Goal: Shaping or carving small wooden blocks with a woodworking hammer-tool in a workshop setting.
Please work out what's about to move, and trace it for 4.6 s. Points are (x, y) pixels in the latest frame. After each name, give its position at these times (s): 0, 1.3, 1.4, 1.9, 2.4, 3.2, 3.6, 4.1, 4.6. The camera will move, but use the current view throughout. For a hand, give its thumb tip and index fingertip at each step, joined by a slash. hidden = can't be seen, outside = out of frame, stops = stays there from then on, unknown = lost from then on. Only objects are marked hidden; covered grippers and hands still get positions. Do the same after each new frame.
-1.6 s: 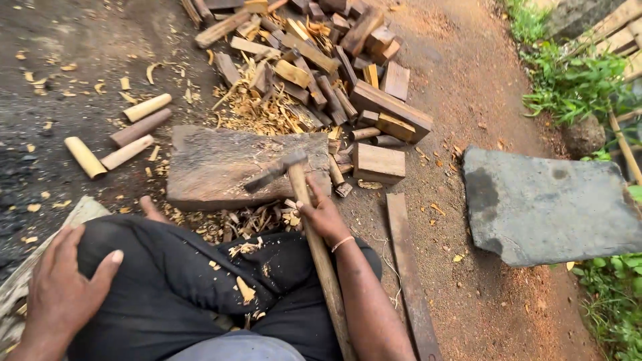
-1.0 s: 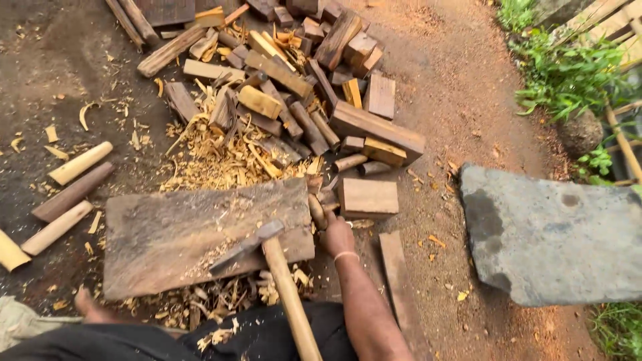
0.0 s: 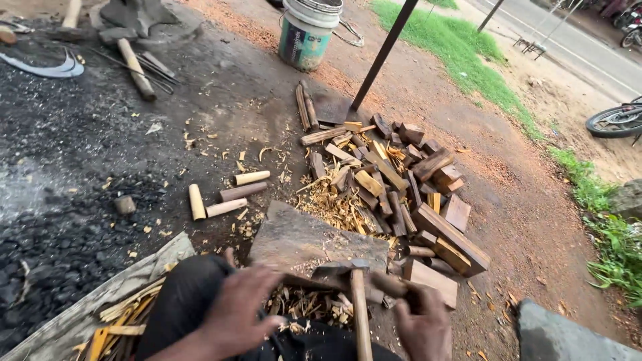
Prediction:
adze with steel head and long wooden handle: (360, 313) (380, 298) (380, 285) (368, 282) (373, 269) (381, 250) (367, 252) (365, 256) (365, 257)
short dark brown wooden peg: (391, 286) (318, 223) (315, 222) (317, 231) (315, 236) (315, 232) (316, 238) (321, 246) (340, 249)
left hand: (281, 322)/(279, 270) (320, 200)/(331, 204) (316, 195)/(332, 207) (324, 206)/(330, 221) (325, 218)/(329, 226) (326, 219)/(327, 227) (325, 218)/(329, 227) (330, 221)/(335, 231) (353, 235)/(358, 242)
right hand: (400, 300)/(409, 286) (366, 313)/(387, 275) (367, 310)/(384, 268) (356, 302)/(370, 257) (357, 285)/(374, 238) (367, 279)/(387, 229) (366, 276)/(379, 225) (358, 284)/(376, 238) unknown

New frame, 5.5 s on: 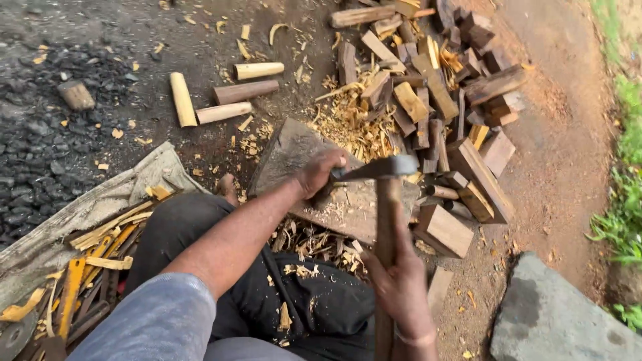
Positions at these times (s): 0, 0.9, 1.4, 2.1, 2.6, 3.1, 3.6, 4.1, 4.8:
adze with steel head and long wooden handle: (387, 236) (464, 251) (368, 233) (367, 241) (380, 237) (391, 233) (570, 321) (370, 232) (368, 235)
short dark brown wooden peg: (327, 185) (325, 179) (324, 176) (327, 185) (357, 183) (353, 193) (337, 179) stops
left hand: (341, 157)/(340, 166) (338, 158)/(338, 166) (336, 150)/(340, 163) (339, 158)/(337, 169) (370, 161)/(371, 172) (367, 166)/(371, 174) (354, 157)/(354, 166) (347, 153)/(345, 165) (349, 157)/(350, 168)
right hand: (367, 256)/(398, 207) (430, 286)/(457, 257) (350, 246)/(379, 198) (352, 256)/(375, 205) unknown

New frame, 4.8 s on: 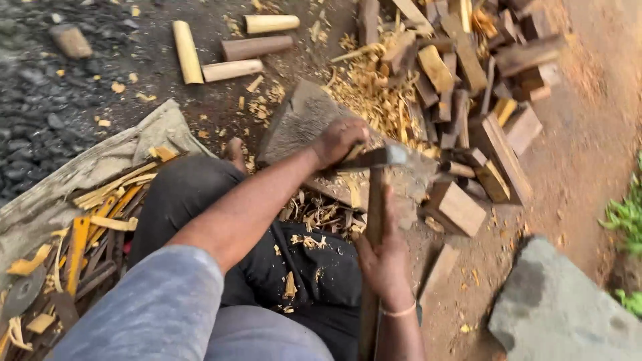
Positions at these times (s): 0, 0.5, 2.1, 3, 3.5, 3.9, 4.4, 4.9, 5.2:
adze with steel head and long wooden handle: (376, 221) (386, 223) (507, 262) hidden hidden hidden (367, 242) (365, 238) (466, 261)
short dark brown wooden peg: (346, 155) (347, 158) (340, 162) (355, 166) (362, 164) (352, 153) (344, 147) (343, 150) (338, 158)
left hand: (362, 135)/(362, 147) (362, 140)/(356, 150) (359, 134)/(358, 147) (377, 139)/(372, 145) (374, 176)/(373, 141) (367, 143)/(371, 124) (359, 143)/(373, 126) (360, 125)/(368, 131) (359, 132)/(359, 140)
right hand: (362, 240)/(392, 191) (375, 244)/(405, 191) (430, 271)/(504, 236) unknown

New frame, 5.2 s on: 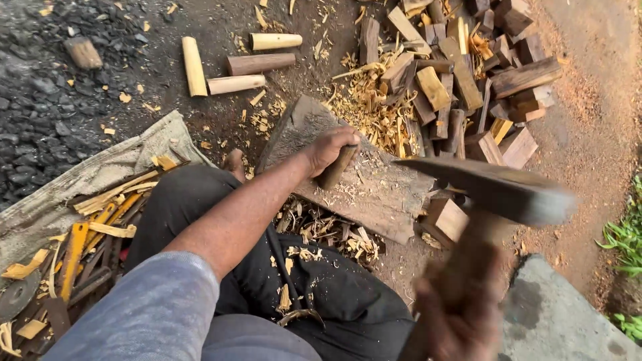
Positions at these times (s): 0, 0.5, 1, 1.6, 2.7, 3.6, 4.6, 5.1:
adze with steel head and long wooden handle: (463, 266) (471, 262) (381, 227) (407, 236) (386, 229) (372, 236) (466, 264) (571, 297)
left hand: (357, 141)/(357, 148) (356, 148)/(354, 156) (354, 144)/(355, 155) (359, 153)/(356, 161) (360, 144)/(358, 155) (359, 153)/(357, 160) (355, 150)/(353, 161) (352, 149)/(349, 157)
right hand: (409, 284)/(477, 247) (422, 281)/(498, 251) (367, 245)/(399, 194) (385, 257)/(425, 210) (367, 249)/(405, 202) (356, 260)/(389, 215) (403, 265)/(424, 234) (405, 263)/(428, 231)

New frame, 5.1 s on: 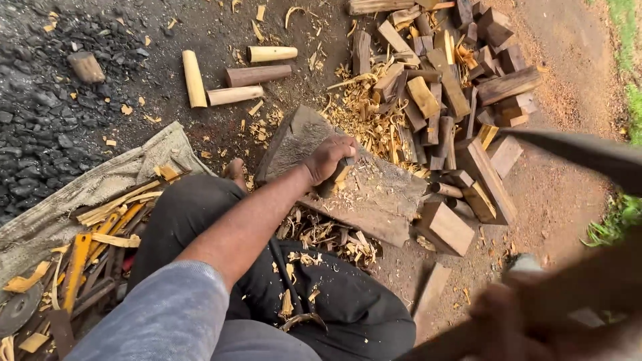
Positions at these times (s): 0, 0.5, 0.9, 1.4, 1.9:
adze with steel head and long wooden handle: (567, 291) (384, 233) (552, 293) (419, 235) (365, 244)
right hand: (407, 263)/(429, 230) (370, 251)/(399, 205) (468, 286)/(472, 270) (404, 263)/(420, 241) (349, 256)/(379, 213)

